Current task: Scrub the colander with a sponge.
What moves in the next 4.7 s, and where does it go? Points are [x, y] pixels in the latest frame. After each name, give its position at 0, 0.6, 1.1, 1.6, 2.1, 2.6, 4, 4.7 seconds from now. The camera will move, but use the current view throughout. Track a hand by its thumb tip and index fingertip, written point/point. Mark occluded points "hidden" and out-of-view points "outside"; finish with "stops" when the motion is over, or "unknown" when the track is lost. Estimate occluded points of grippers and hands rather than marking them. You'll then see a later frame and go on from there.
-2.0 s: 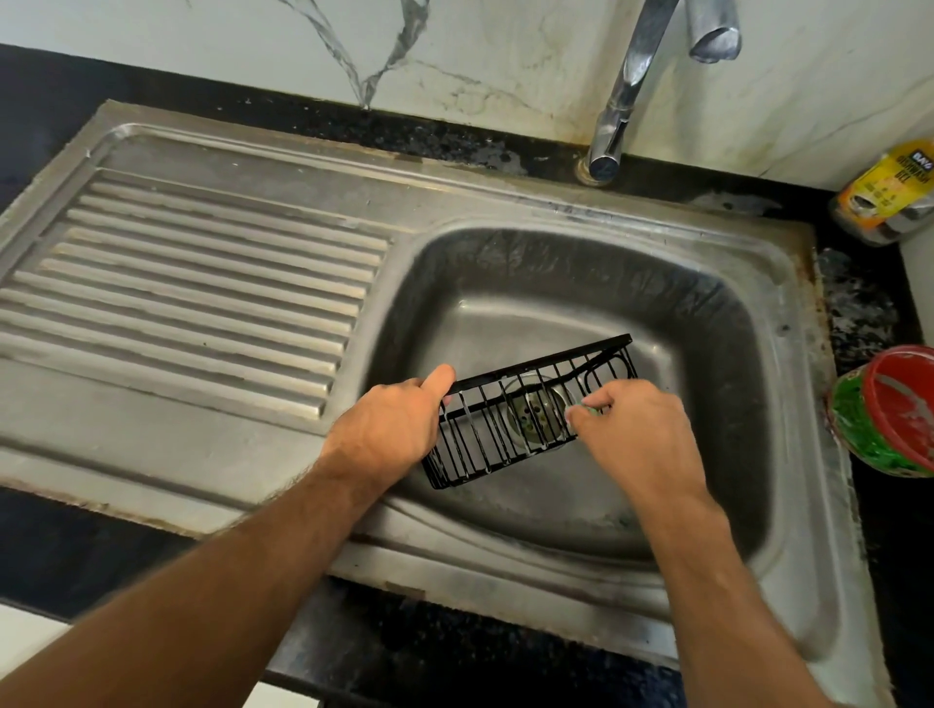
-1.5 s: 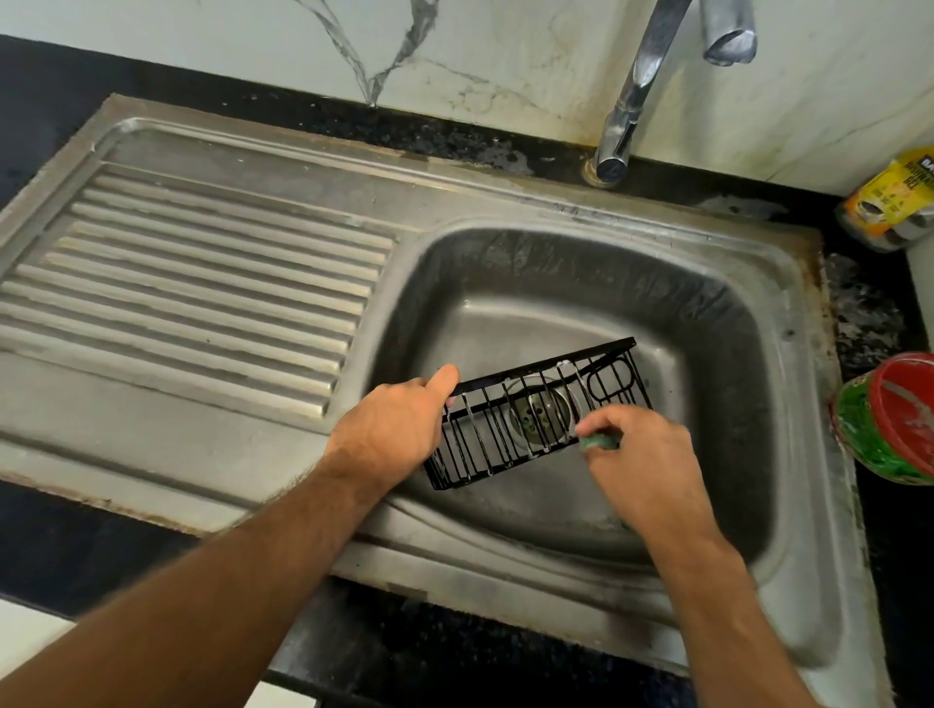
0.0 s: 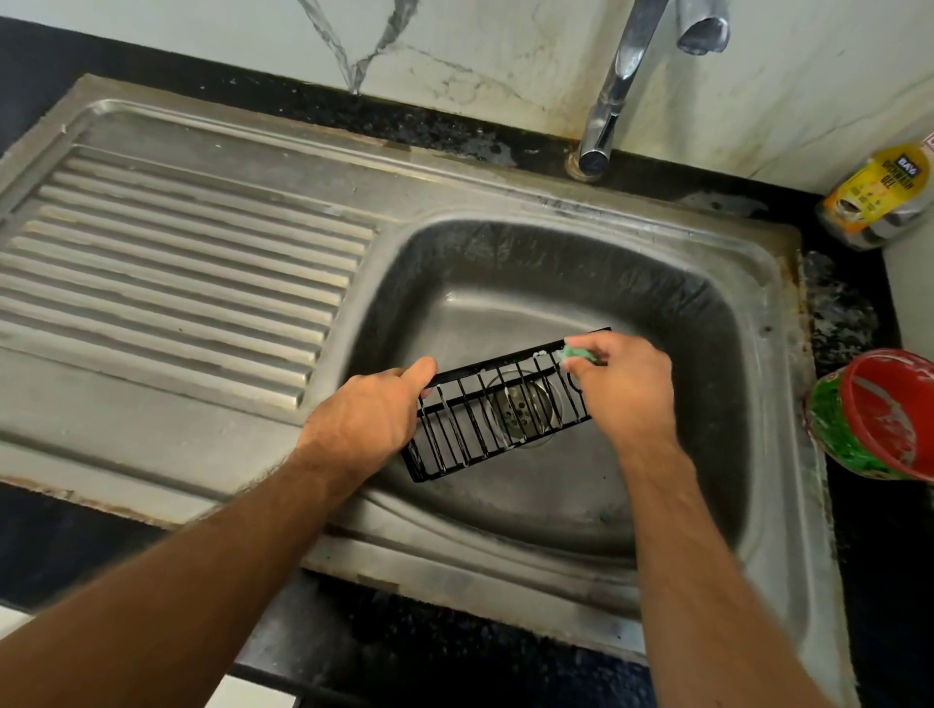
small green sponge: [579, 355] [584, 369] [593, 359] [591, 342] [602, 337] [608, 366] [528, 422] [548, 371]
left hand: [412, 389]/[416, 387] [411, 388]/[417, 387] [412, 386]/[416, 388] [413, 386]/[416, 387] [412, 387]/[416, 388] [415, 385]/[417, 388] [408, 383]/[430, 383] [404, 341]/[434, 342]
right hand: [575, 353]/[571, 338] [579, 370]/[571, 350] [595, 369]/[588, 343] [586, 339]/[586, 328] [606, 338]/[606, 323] [611, 378]/[608, 358] [515, 439]/[532, 382] [537, 388]/[533, 367]

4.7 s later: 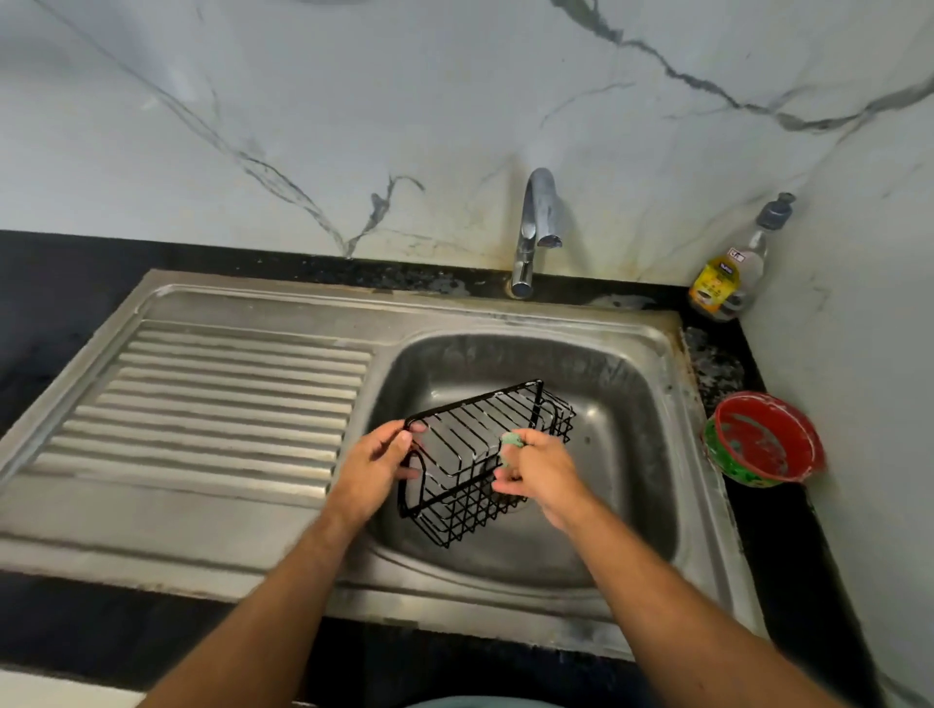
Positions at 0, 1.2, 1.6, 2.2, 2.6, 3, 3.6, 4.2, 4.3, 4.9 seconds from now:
black wire basket colander: [479, 460] [441, 461] [444, 456] [451, 452] stops
small green sponge: [512, 441] [448, 437] [451, 423] [454, 413] [479, 415] [524, 413] [517, 412] [499, 416] [522, 409] [477, 441]
left hand: [403, 433]/[425, 431] [428, 448]/[407, 443] [421, 428]/[397, 433] [415, 430]/[401, 389] stops
right hand: [505, 455]/[501, 440] [459, 442]/[447, 421] [460, 427]/[448, 413] [453, 421]/[443, 400] [470, 422]/[465, 405] [517, 416]/[522, 400] [514, 413]/[517, 399] [500, 417]/[500, 405] [519, 414]/[520, 403] [472, 448]/[475, 434]

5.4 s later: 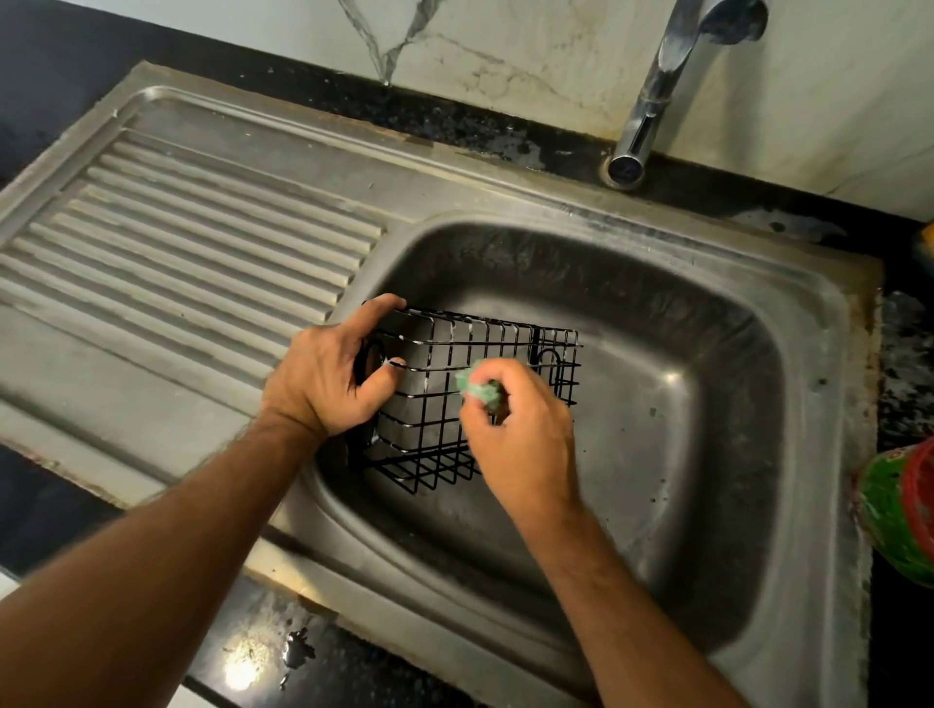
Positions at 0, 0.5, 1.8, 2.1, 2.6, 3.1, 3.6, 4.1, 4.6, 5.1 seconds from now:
small green sponge: [479, 388] [540, 378] [552, 375] [547, 376] [581, 376] [480, 415] [433, 421] [432, 420] [488, 415] [502, 416]
right hand: [481, 392]/[484, 381] [535, 385]/[543, 354] [545, 370]/[547, 355] [548, 380]/[556, 358] [580, 385]/[583, 373] [479, 418]/[477, 397] [436, 425]/[434, 409] [424, 428]/[423, 407] [486, 414]/[484, 397] [506, 427]/[502, 410]

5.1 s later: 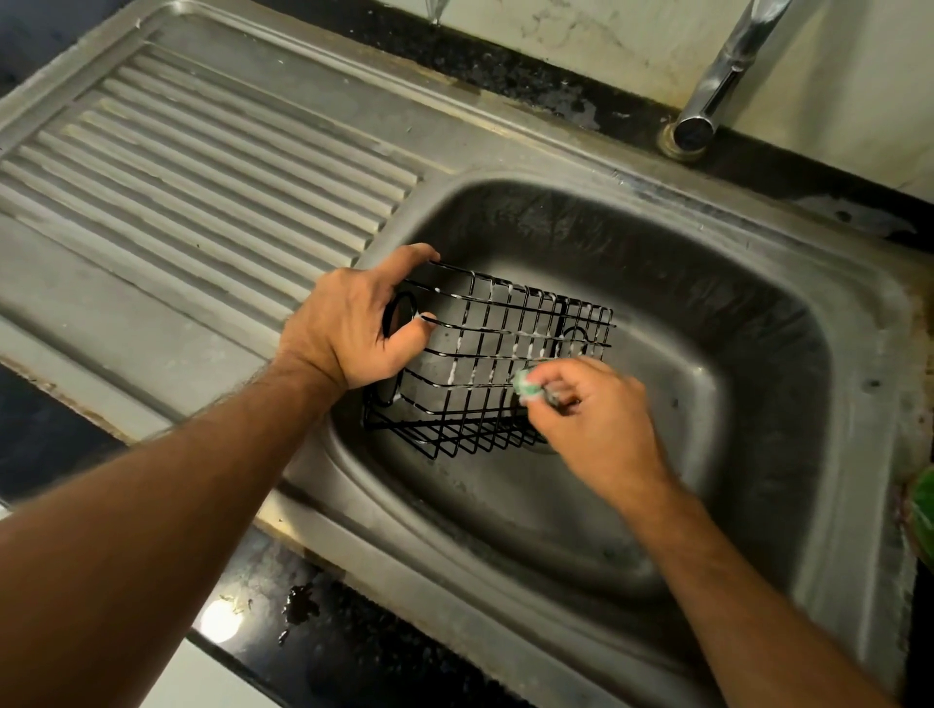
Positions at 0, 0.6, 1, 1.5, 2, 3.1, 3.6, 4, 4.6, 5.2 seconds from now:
small green sponge: [530, 387] [575, 371] [535, 381] [513, 405] [523, 401] [561, 399] [601, 403] [453, 433] [475, 429] [539, 423]
right hand: [532, 398]/[530, 380] [571, 384]/[573, 366] [531, 391]/[532, 376] [494, 412]/[491, 399] [517, 402]/[516, 389] [549, 405]/[548, 390] [600, 408]/[599, 390] [453, 440]/[448, 419] [489, 437]/[490, 436] [541, 433]/[544, 435]

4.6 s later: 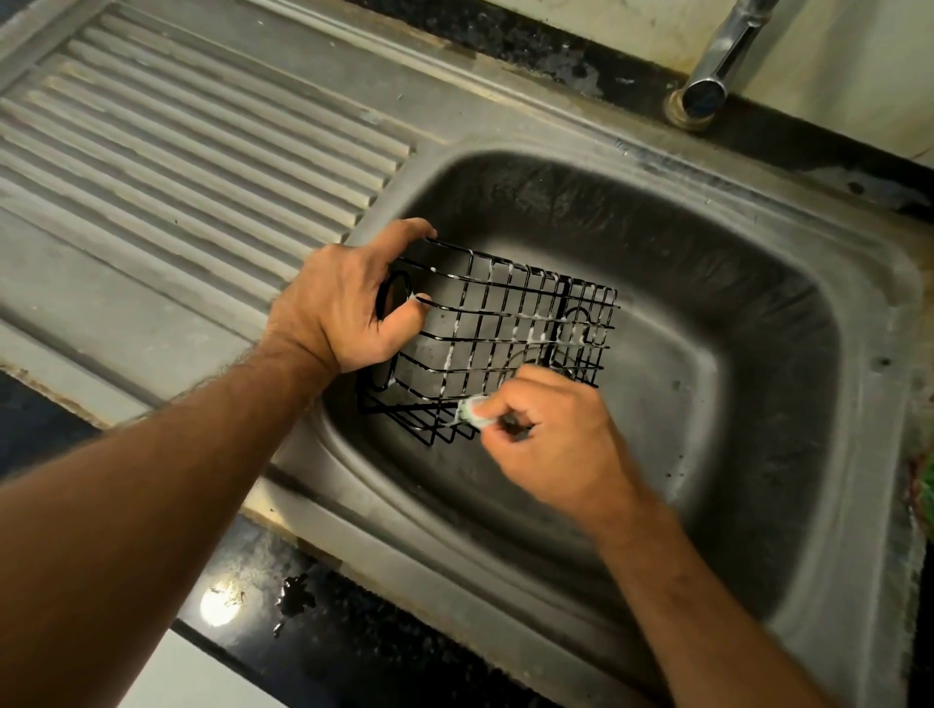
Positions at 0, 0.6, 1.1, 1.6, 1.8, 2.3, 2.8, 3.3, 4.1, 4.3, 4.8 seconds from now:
small green sponge: [474, 413] [539, 406] [549, 407] [554, 400] [592, 397] [538, 407] [488, 410] [446, 410] [389, 399] [381, 398] [385, 421]
left hand: [420, 292]/[429, 222] [419, 290]/[430, 222] [418, 291]/[429, 221] [420, 291]/[429, 222] [420, 289]/[427, 223] [421, 291]/[427, 224] [420, 293]/[428, 222] [406, 309]/[423, 219] [395, 318]/[394, 344] [398, 316]/[401, 338] [377, 276]/[392, 328]
right hand: [489, 421]/[489, 420] [541, 416]/[545, 418] [556, 415]/[557, 413] [554, 410]/[558, 407] [598, 407]/[593, 401] [533, 417]/[542, 409] [486, 414]/[485, 414] [452, 422]/[447, 423] [396, 426]/[403, 416] [398, 392]/[397, 369] [395, 406]/[404, 390]

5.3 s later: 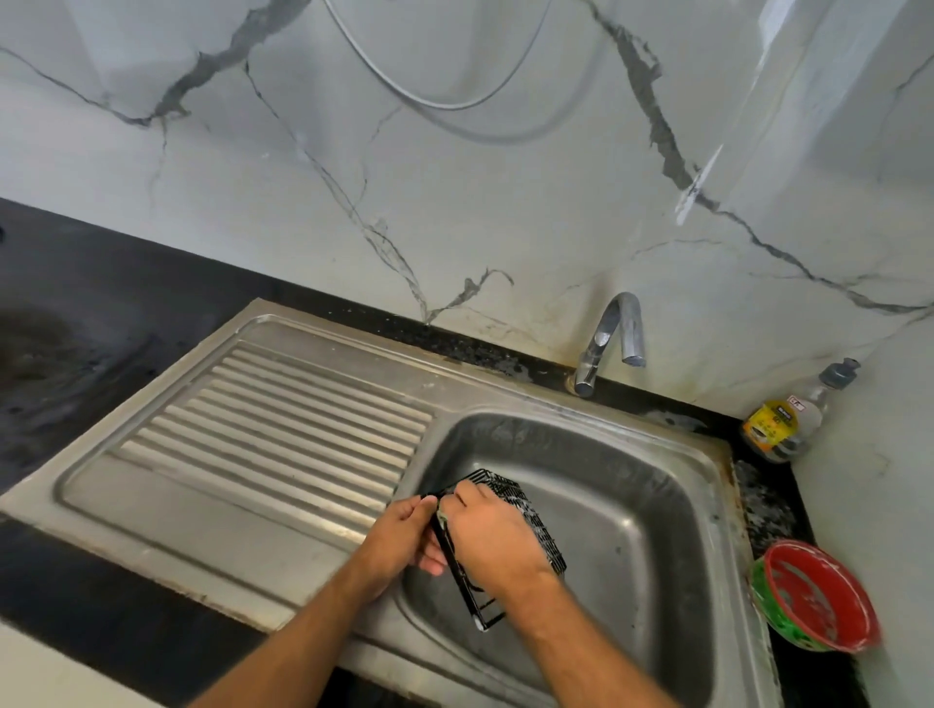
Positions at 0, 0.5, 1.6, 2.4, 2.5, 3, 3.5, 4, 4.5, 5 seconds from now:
black wire basket colander: [499, 537] [494, 525] [482, 546] [496, 528] [497, 535] [494, 534] [494, 534] [491, 540] [499, 528] [528, 560]
small green sponge: [454, 582] [445, 573] [451, 509] [499, 557] [506, 565] [474, 590] [518, 577] [554, 567] [560, 517] [516, 534]
left hand: [431, 499]/[445, 530] [433, 495]/[444, 527] [427, 495]/[441, 525] [428, 491]/[442, 514] [429, 492]/[442, 517] [423, 494]/[436, 520] [423, 492]/[436, 516] [423, 495]/[437, 520] [425, 494]/[418, 529] [464, 598]/[480, 529]
right hand: [456, 530]/[444, 514] [451, 591]/[445, 580] [464, 522]/[452, 513] [488, 616]/[467, 594] [517, 606]/[495, 582] [492, 625]/[466, 609] [471, 615]/[452, 605] [547, 585]/[551, 557] [546, 529]/[555, 516] [507, 548]/[503, 524]

